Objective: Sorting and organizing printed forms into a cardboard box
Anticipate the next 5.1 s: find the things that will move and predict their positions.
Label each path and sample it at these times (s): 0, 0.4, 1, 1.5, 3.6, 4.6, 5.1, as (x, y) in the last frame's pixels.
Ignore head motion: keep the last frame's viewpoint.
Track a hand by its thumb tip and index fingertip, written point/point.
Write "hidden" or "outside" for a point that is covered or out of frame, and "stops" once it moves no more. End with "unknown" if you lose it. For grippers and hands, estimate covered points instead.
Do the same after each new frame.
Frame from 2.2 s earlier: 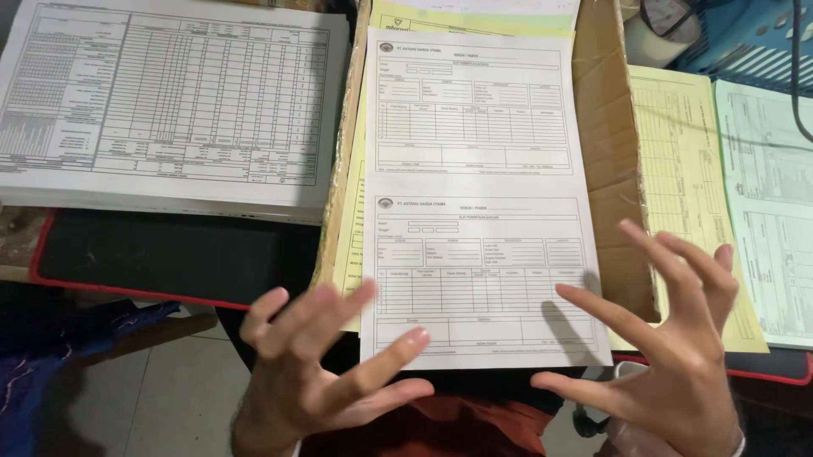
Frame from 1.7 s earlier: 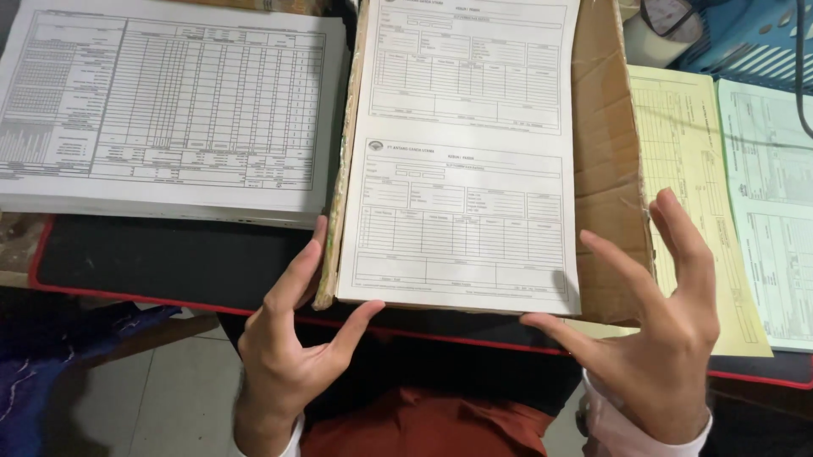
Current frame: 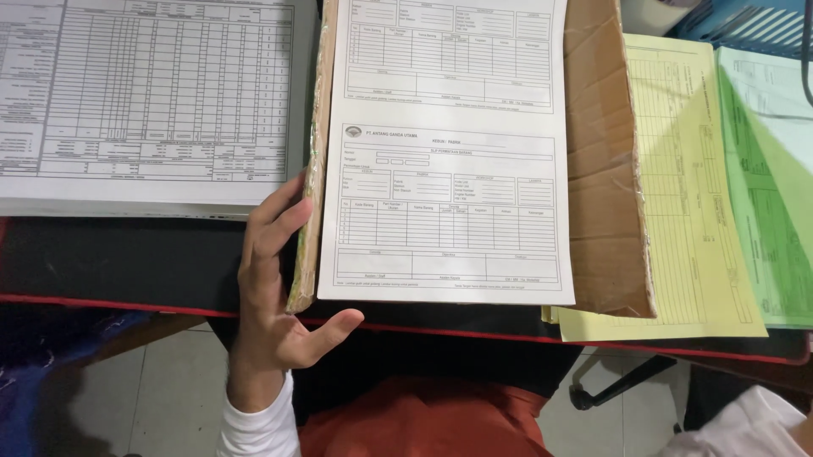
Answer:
green two-part form: hidden (672, 178) (428, 156) (429, 134) (426, 126) hidden hidden
yellow lined form: (680, 188) (680, 188) (680, 188) (680, 188) (598, 171) (438, 141) (440, 143)
left hand: (356, 315)/(304, 208) (354, 313)/(300, 205) (357, 357)/(285, 211) (344, 354)/(282, 208) (365, 306)/(304, 217) (378, 315)/(293, 222) (197, 259)/(184, 217)

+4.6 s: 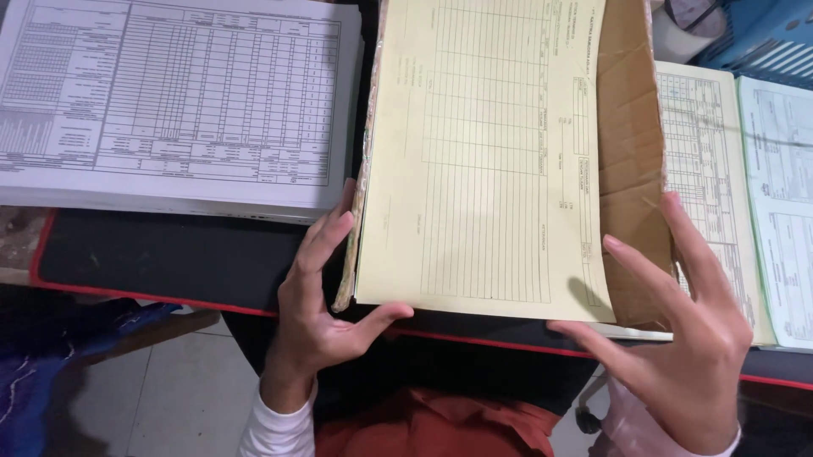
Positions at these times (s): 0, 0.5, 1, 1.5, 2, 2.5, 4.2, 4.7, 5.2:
yellow lined form: (483, 152) (503, 133) stops
white form with dense table: (171, 95) (171, 95) (147, 132) (439, 238) (421, 165) (180, 153) (192, 91) stops
green two-part form: (781, 201) (781, 201) (781, 201) (781, 201) (781, 201) (781, 201) (793, 215) (771, 213) (710, 207)
left hand: (416, 318)/(346, 222) (252, 254)/(245, 212) (200, 233)/(212, 227) (503, 386)/(502, 373) (404, 352)/(418, 348) (151, 293)/(154, 294) (306, 297)/(298, 277) (359, 309)/(317, 268) (376, 288)/(326, 253)
right hand: (555, 322)/(611, 243) (546, 308)/(574, 259) unknown

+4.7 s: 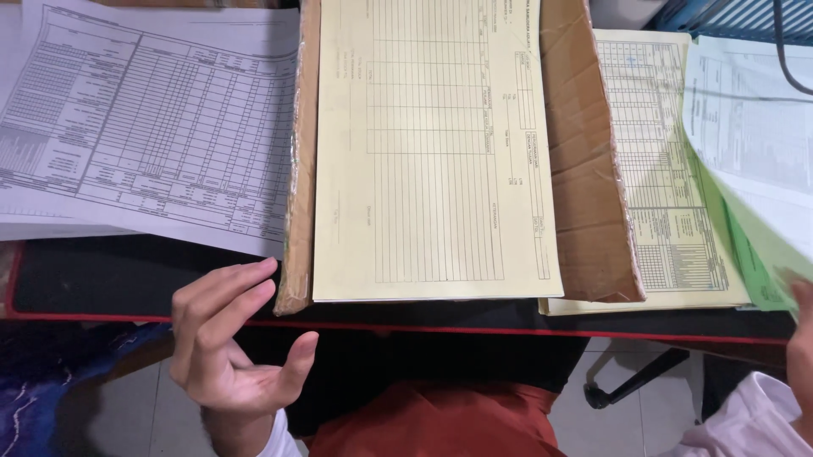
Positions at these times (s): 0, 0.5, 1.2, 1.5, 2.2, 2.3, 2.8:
green two-part form: (733, 188) (622, 207) (412, 168) (420, 154) (424, 123) stops
left hand: (312, 328)/(265, 292) (332, 304)/(272, 276) (360, 365)/(251, 261) (361, 350)/(269, 262) (352, 308)/(282, 268) (353, 314)/(283, 269) (350, 308)/(284, 267)

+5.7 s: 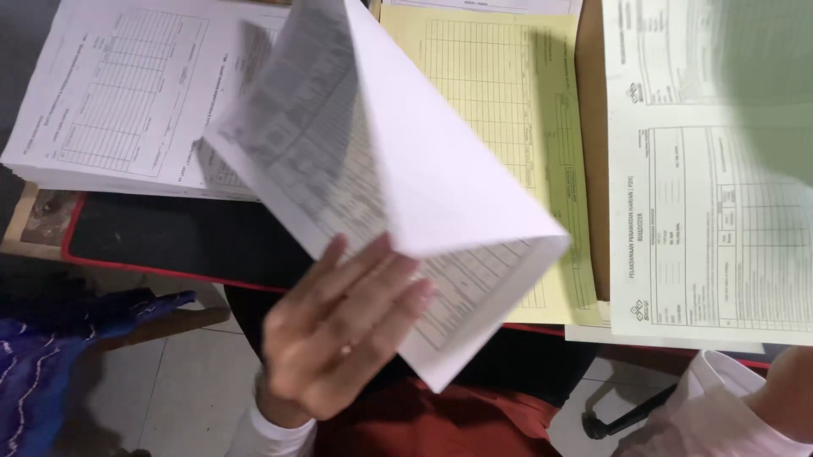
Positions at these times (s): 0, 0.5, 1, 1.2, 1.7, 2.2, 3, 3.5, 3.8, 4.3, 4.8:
white form with dense table: (387, 190) (526, 188) (494, 172) (487, 178) (486, 160) (471, 143) (477, 141) (477, 141) (477, 141) hidden hidden
green two-part form: hidden hidden (728, 199) (717, 203) (701, 211) (681, 211) (679, 214) (678, 209) (771, 212) (515, 189) (475, 147)
left hand: (422, 310)/(417, 289) (464, 298)/(457, 295) (399, 301)/(429, 271) (462, 328)/(480, 306) (466, 318)/(459, 273) (438, 283)/(441, 269) (438, 284)/(440, 267) (437, 283)/(438, 270) (444, 285)/(444, 264) (465, 380)/(485, 364) (439, 312)/(446, 280)

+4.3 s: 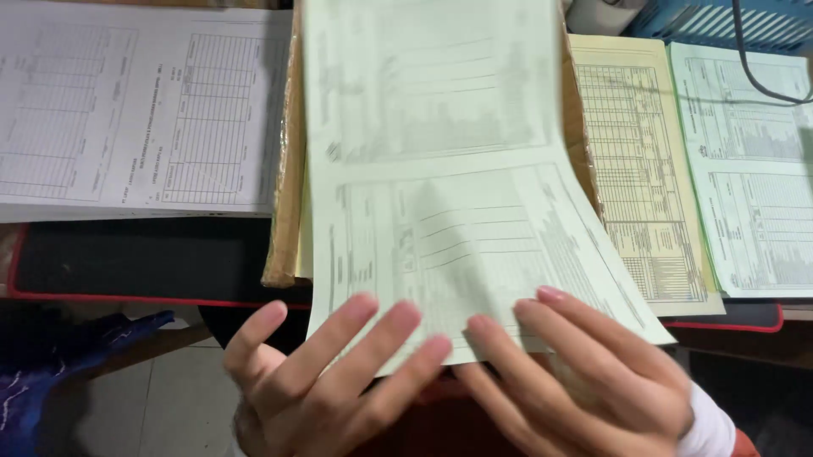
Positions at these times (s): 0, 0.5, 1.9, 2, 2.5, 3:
green two-part form: (451, 171) (420, 133) (424, 117) (424, 117) hidden hidden
yellow form with dense table: (638, 171) (638, 171) (599, 166) (526, 151) (416, 114) (421, 82)
left hand: (415, 369)/(434, 350) (401, 303)/(404, 270) (360, 273)/(331, 211) (367, 281)/(310, 205) (383, 300)/(291, 193) (362, 280)/(286, 139)
right hand: (499, 383)/(472, 353) (605, 345)/(620, 279) (705, 351)/(734, 291) (611, 344)/(589, 305) (408, 318)/(385, 282) (491, 273)/(506, 196)

